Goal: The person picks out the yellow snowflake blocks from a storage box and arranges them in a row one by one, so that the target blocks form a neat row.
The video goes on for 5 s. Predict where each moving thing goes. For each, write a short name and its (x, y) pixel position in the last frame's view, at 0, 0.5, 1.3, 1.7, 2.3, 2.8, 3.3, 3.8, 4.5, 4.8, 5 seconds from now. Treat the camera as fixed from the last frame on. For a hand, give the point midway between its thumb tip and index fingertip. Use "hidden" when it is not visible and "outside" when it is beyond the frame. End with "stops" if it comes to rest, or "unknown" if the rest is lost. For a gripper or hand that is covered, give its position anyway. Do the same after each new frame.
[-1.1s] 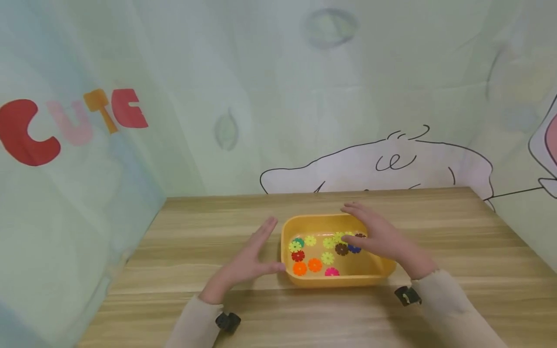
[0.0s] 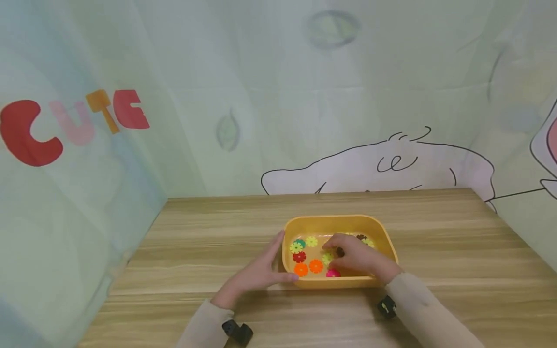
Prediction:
yellow snowflake block: (327, 259) (328, 259) (330, 259) (330, 260) (332, 249) (375, 213) (390, 212) (387, 219) stops
right hand: (314, 255) (315, 260) (315, 259) (315, 262) (318, 250) (359, 214) (373, 211) (372, 219) (374, 223) stops

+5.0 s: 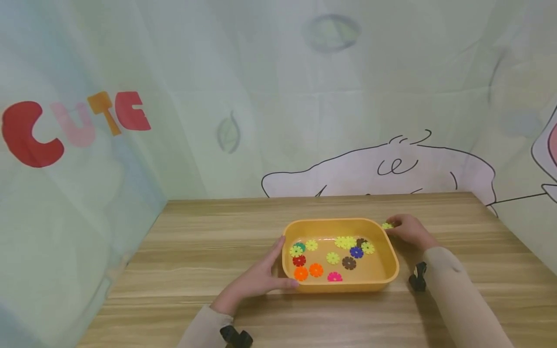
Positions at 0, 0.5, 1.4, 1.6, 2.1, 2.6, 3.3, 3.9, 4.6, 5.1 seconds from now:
yellow snowflake block: (332, 258) (332, 258) (332, 258) (332, 258) (332, 258) (332, 257) (332, 257) (332, 254) (334, 247) (358, 230)
right hand: (374, 226) (374, 214) (326, 240) (320, 245) (317, 251) (318, 258) (319, 259) (320, 255) (322, 247) (344, 231)

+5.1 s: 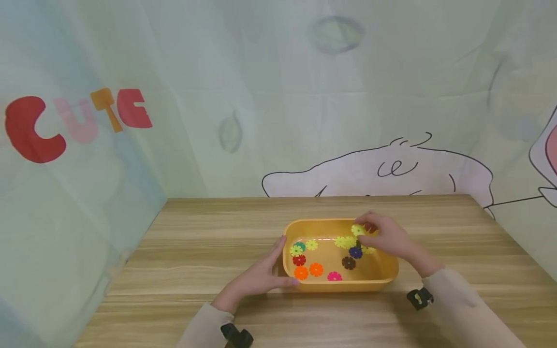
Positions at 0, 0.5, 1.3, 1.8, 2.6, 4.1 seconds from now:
yellow snowflake block: (359, 230) (398, 215) (400, 223) (400, 225) stops
right hand: (345, 231) (383, 215) (389, 223) (388, 225) (388, 226) (336, 230)

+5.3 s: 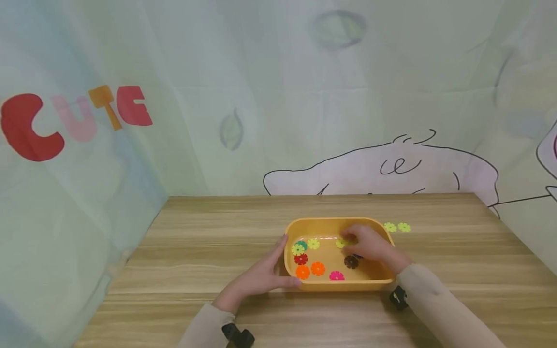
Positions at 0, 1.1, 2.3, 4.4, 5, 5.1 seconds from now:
yellow snowflake block: (340, 243) (338, 245) (343, 245) (415, 211) (418, 217) (418, 219)
right hand: (330, 241) (326, 245) (327, 246) (397, 210) (403, 215) (403, 217)

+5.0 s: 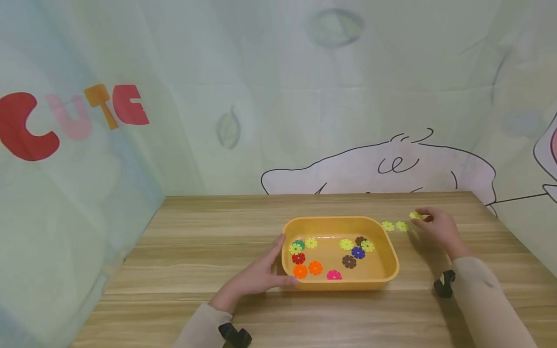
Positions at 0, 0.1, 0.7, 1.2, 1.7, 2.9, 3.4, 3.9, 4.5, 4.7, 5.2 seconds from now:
right hand: (401, 214) (401, 216) (403, 222) (402, 224) (403, 219) (348, 221) (334, 233) (330, 240) stops

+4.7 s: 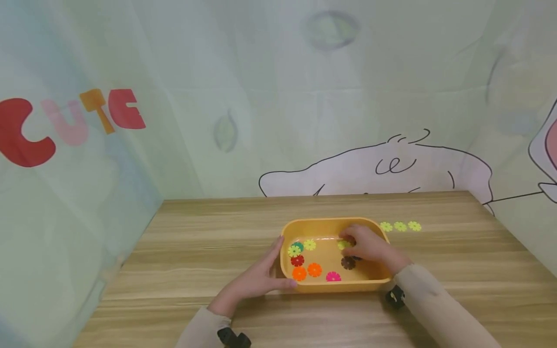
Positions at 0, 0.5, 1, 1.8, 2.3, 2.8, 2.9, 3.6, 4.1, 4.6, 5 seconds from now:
yellow snowflake block: (344, 245) (344, 244) (350, 236) (410, 213) (427, 214) (432, 218) (431, 221) (428, 224) (428, 224) (430, 225) hidden
right hand: (329, 244) (329, 244) (334, 237) (392, 213) (411, 213) (417, 219) (417, 220) (415, 223) (416, 223) (407, 205) (378, 210)

